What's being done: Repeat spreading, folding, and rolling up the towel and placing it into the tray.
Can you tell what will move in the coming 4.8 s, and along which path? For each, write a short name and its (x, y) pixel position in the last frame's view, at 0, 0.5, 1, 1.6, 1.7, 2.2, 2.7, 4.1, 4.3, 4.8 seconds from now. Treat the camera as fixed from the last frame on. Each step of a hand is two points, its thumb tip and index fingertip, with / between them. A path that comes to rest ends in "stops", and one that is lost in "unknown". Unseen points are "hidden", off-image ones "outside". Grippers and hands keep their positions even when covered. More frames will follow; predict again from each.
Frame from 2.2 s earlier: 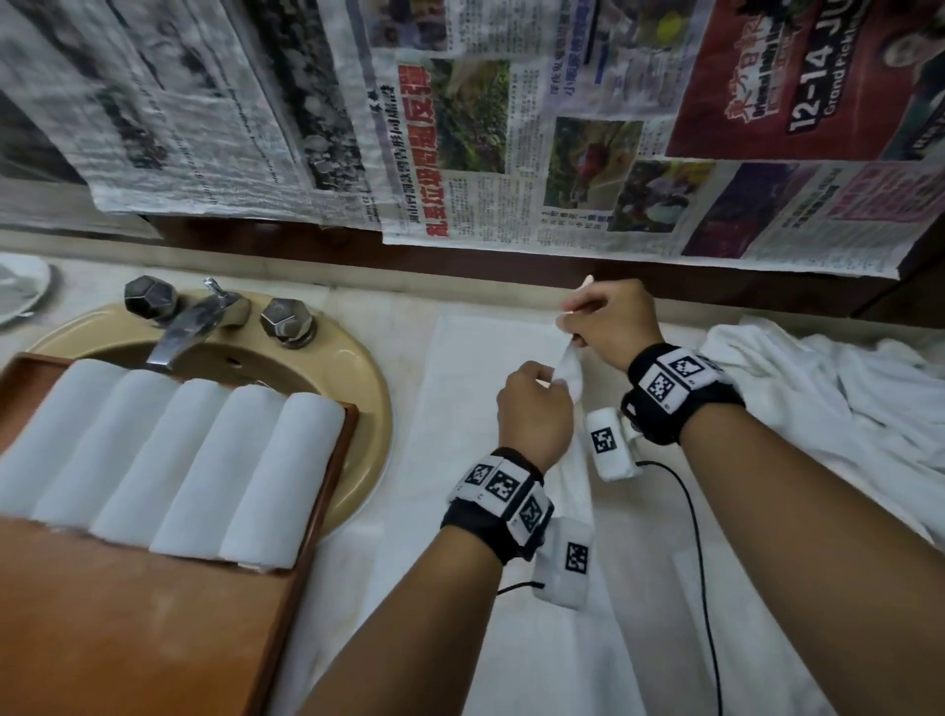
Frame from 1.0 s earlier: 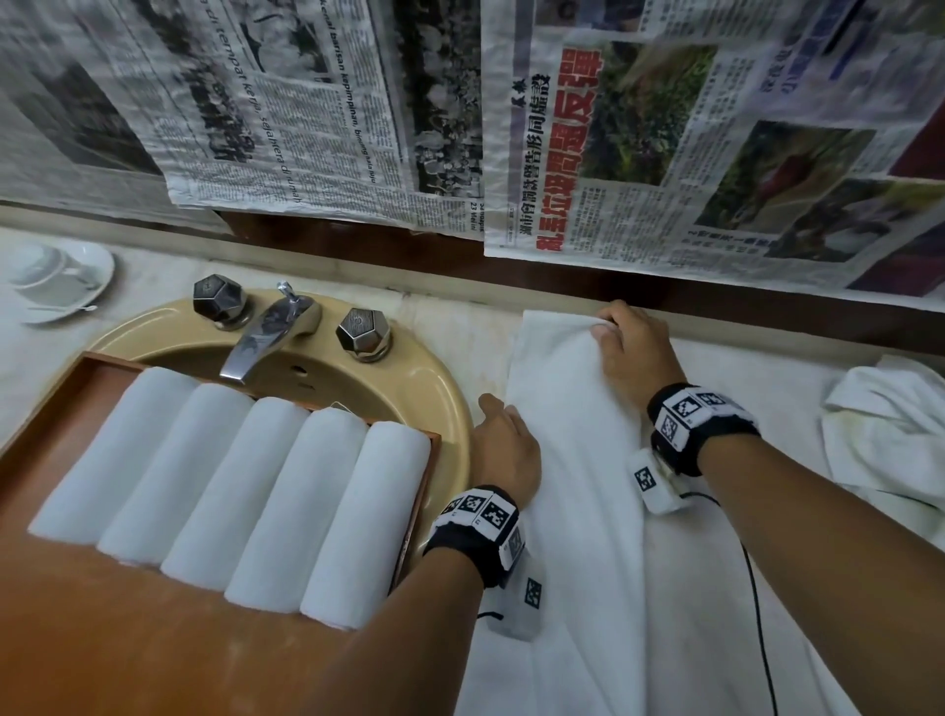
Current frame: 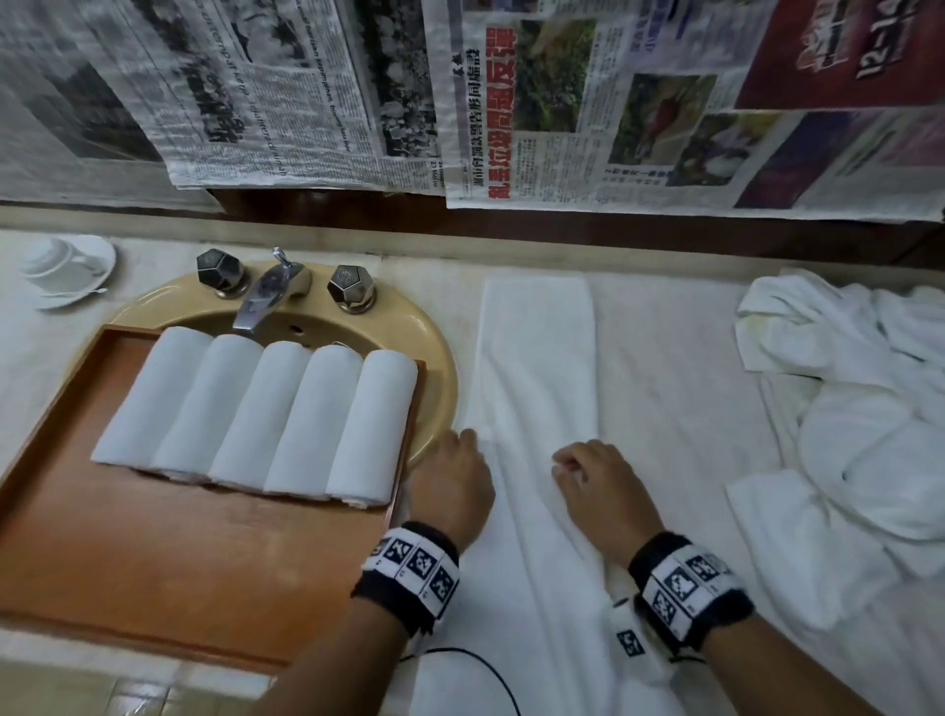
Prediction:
white hand towel: (534, 480) (529, 495) (523, 485) (526, 483) (529, 488) (532, 493) (568, 475) (593, 516) (596, 508) (593, 518)
left hand: (476, 461)/(471, 453) (475, 462)/(462, 457) (481, 441)/(469, 470) (507, 441)/(492, 396) (520, 423)/(507, 381) (524, 469)/(523, 423) (574, 419)/(567, 366) (527, 542)/(537, 527) (508, 537)/(538, 542) (529, 528)/(511, 545)
right hand: (558, 469)/(555, 464) (535, 504)/(537, 502) (471, 496)/(458, 505) (547, 477)/(590, 436) (540, 473)/(586, 432) (536, 514)/(554, 456) (590, 429)/(598, 384) (642, 528)/(652, 526) (561, 618)/(545, 559) (541, 707)/(546, 627)

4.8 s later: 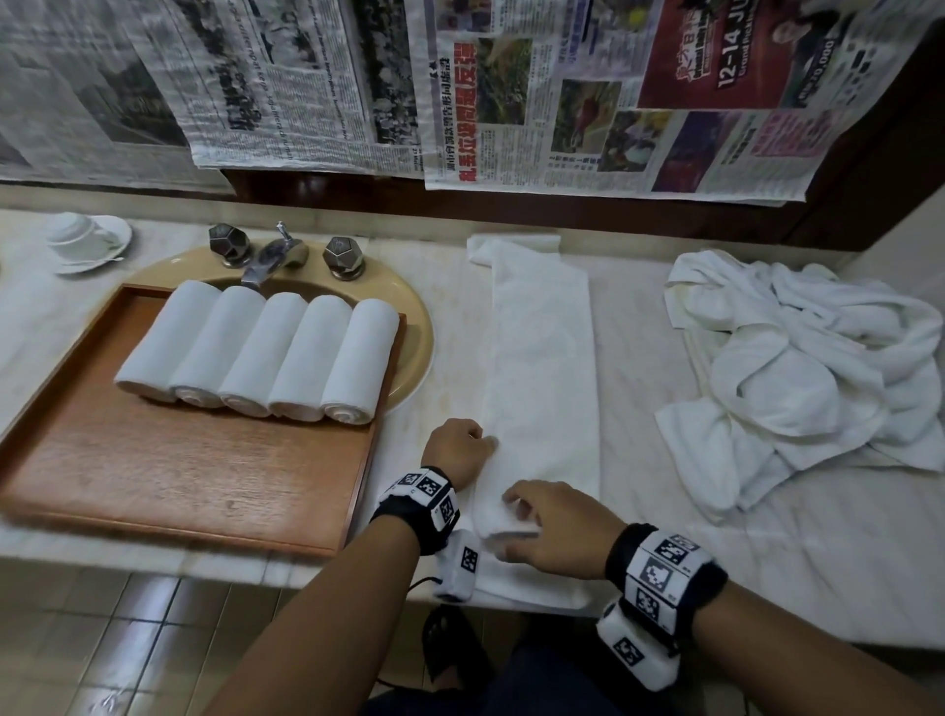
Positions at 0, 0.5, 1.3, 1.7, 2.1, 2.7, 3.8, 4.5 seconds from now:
white hand towel: (540, 421) (540, 424) (539, 427) (539, 423) (538, 412) (540, 374) (534, 364) (533, 351)
left hand: (491, 442)/(475, 451) (486, 442)/(471, 450) (491, 463)/(476, 415) (504, 430)/(486, 392) (533, 396)/(528, 359) (537, 345)/(521, 321) (511, 481)/(511, 476) (513, 448)/(509, 444)
right hand: (494, 551)/(502, 506) (541, 595)/(540, 592) (568, 487)/(590, 440) (573, 448)/(592, 405) (545, 421)/(559, 380) (552, 510)/(543, 477) (562, 496)/(561, 495) (567, 496)/(560, 491)

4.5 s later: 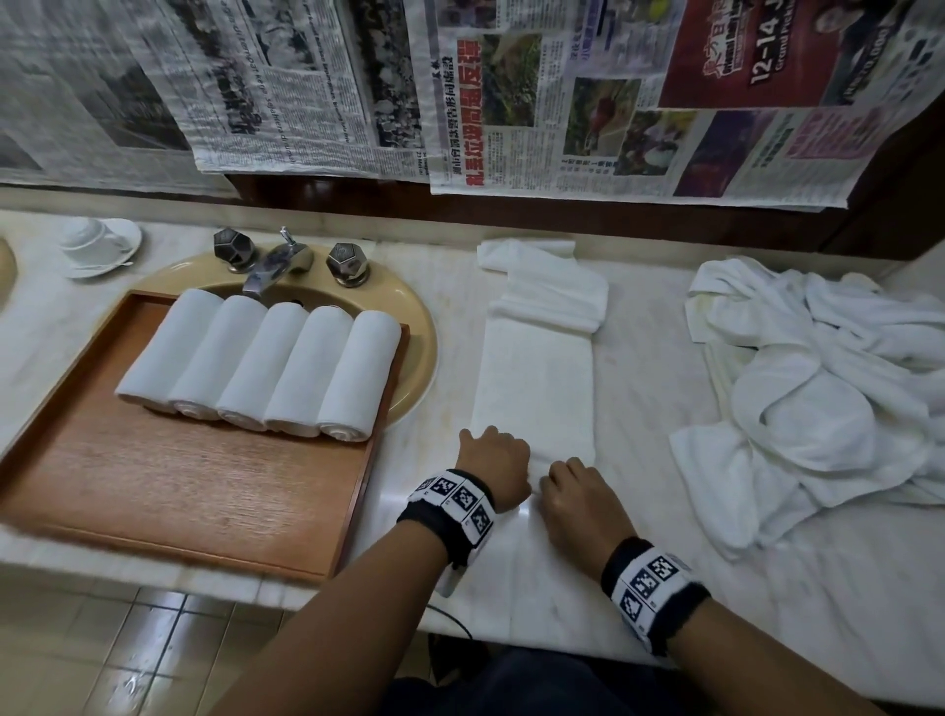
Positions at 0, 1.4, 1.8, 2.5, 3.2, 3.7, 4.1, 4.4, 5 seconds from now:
left hand: (514, 471)/(511, 466) (525, 480)/(517, 477) (525, 488)/(517, 485) (512, 475)/(517, 469) (529, 430)/(527, 426) (526, 467)/(520, 464) (516, 475)/(516, 471) (526, 441)/(527, 435) (527, 438)/(535, 425)
right hand: (570, 524)/(563, 520) (541, 491)/(545, 487) (545, 479)/(538, 475) (558, 475)/(544, 461) (570, 473)/(555, 461) (550, 519)/(548, 497) (547, 457)/(549, 458) (548, 482)/(557, 473) (555, 435)/(555, 428)

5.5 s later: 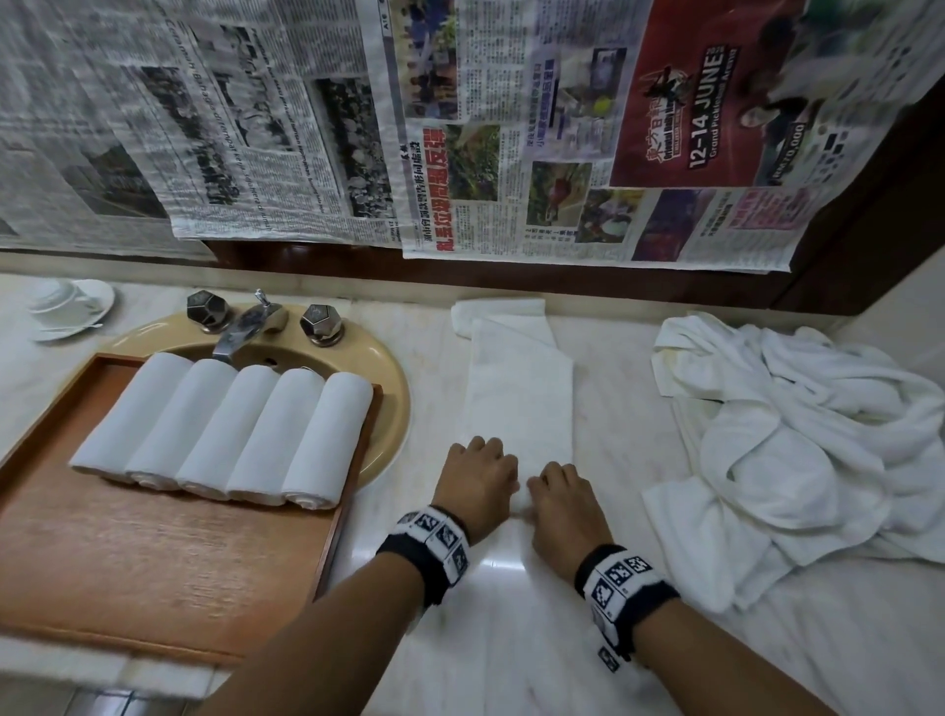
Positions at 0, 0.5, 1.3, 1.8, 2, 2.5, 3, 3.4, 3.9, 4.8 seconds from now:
white hand towel: (520, 410) (507, 437) (505, 417) (508, 406) (506, 401) (504, 399) (508, 448) (511, 437) (511, 423) (515, 391)
left hand: (510, 484)/(505, 486) (516, 521)/(506, 517) (507, 487)/(503, 483) (495, 498)/(503, 476) (503, 462)/(501, 452) (505, 452)/(498, 452) (508, 501)/(499, 495) (514, 478)/(497, 482) (509, 455)/(496, 452) (508, 416)/(501, 418)
right hand: (549, 524)/(532, 502) (532, 548)/(526, 543) (522, 519)/(522, 499) (526, 467)/(516, 458) (525, 451)/(522, 439) (528, 467)/(519, 445) (535, 518)/(533, 500) (536, 522)/(520, 488) (533, 497)/(529, 462) (523, 432)/(527, 415)

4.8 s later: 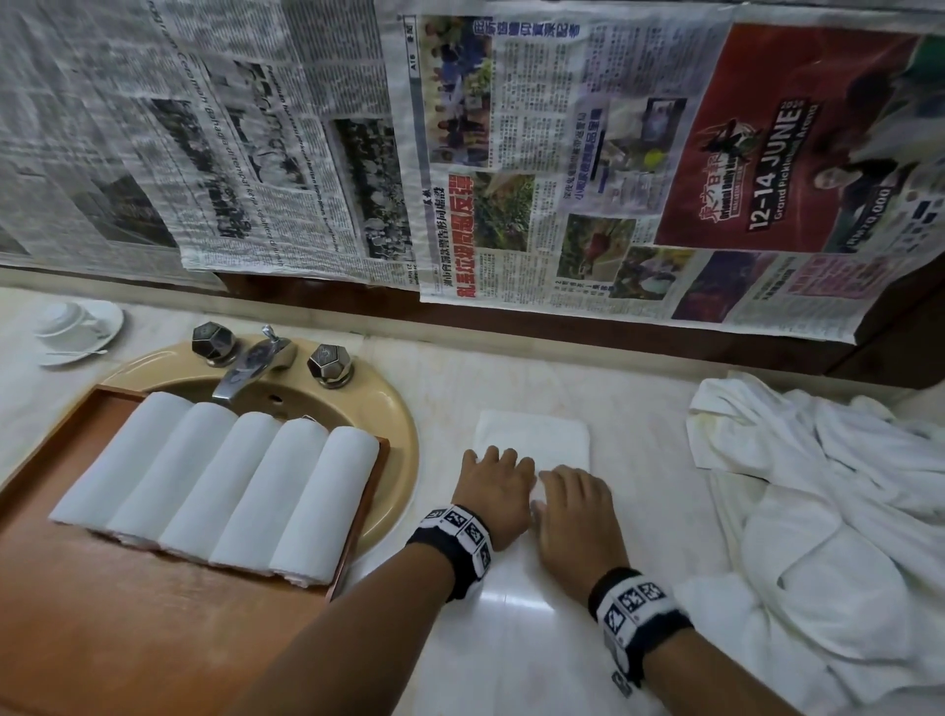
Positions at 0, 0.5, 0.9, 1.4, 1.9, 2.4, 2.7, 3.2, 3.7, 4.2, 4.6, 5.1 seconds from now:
white hand towel: (534, 458) (540, 495) (531, 578) (535, 575) (526, 568) (501, 510) (453, 509) (262, 584) (265, 595) (260, 595) (255, 604) (239, 603)
left hand: (525, 487)/(517, 486) (527, 517)/(523, 511) (520, 598)/(509, 592) (515, 584)/(513, 575) (528, 537)/(512, 539) (522, 525)/(477, 523) (494, 522)/(442, 505) (242, 665)/(277, 563) (223, 682)/(275, 591) (176, 601)/(171, 568) (206, 585)/(180, 512) (361, 593)/(381, 546)
right hand: (541, 508)/(546, 485) (536, 536)/(538, 508) (528, 605)/(531, 577) (527, 595)/(535, 566) (532, 636)/(548, 564) (509, 571)/(536, 536) (452, 629)/(465, 548) (376, 630)/(417, 570) (364, 618)/(408, 563) (366, 615)/(408, 564) (362, 615)/(408, 563) (393, 634)/(420, 575)

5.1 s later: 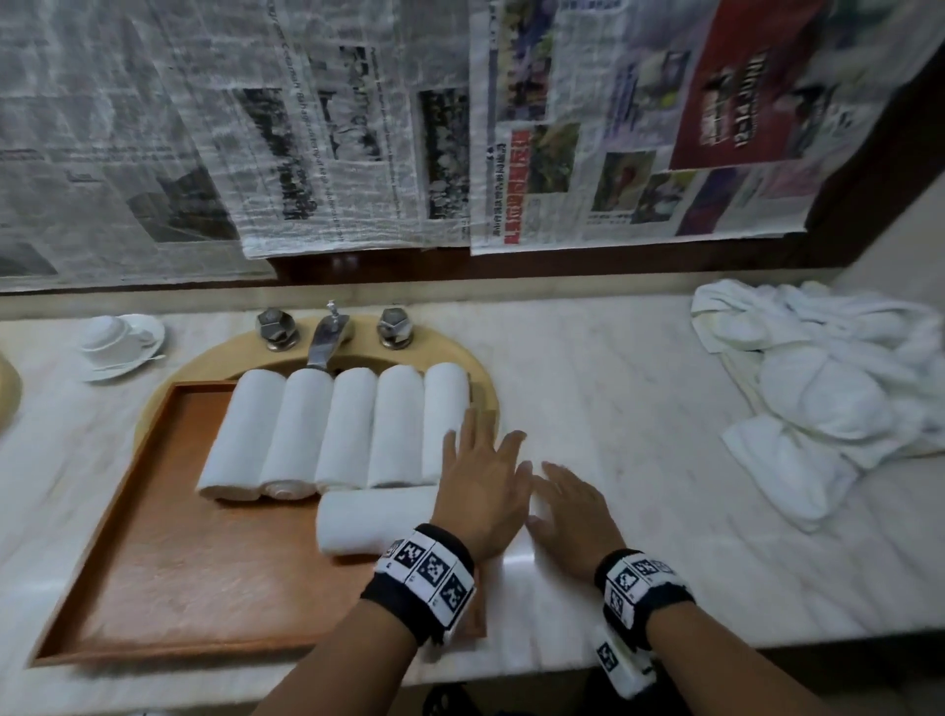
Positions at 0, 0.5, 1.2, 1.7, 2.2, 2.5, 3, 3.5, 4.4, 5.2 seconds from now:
white hand towel: hidden hidden hidden (760, 323) (786, 296) (789, 278) (623, 417) (635, 473) (669, 443) (677, 415)
left hand: (526, 459)/(521, 430) (636, 431)/(620, 403) (664, 403)/(641, 371) (662, 403)/(640, 373) (663, 405)/(641, 373) (630, 414)/(626, 407) (533, 429)/(532, 407) (590, 433)/(581, 400) (636, 354)/(628, 360) (668, 301)/(649, 285)
right hand: (528, 515)/(531, 472) (771, 374)/(769, 357) (821, 296)/(825, 289) (757, 338)/(764, 302) (810, 269)/(794, 278) (800, 212)/(794, 225) (650, 451)/(641, 428) (666, 423)/(678, 410) (703, 327)/(701, 318) (705, 279)/(710, 266)

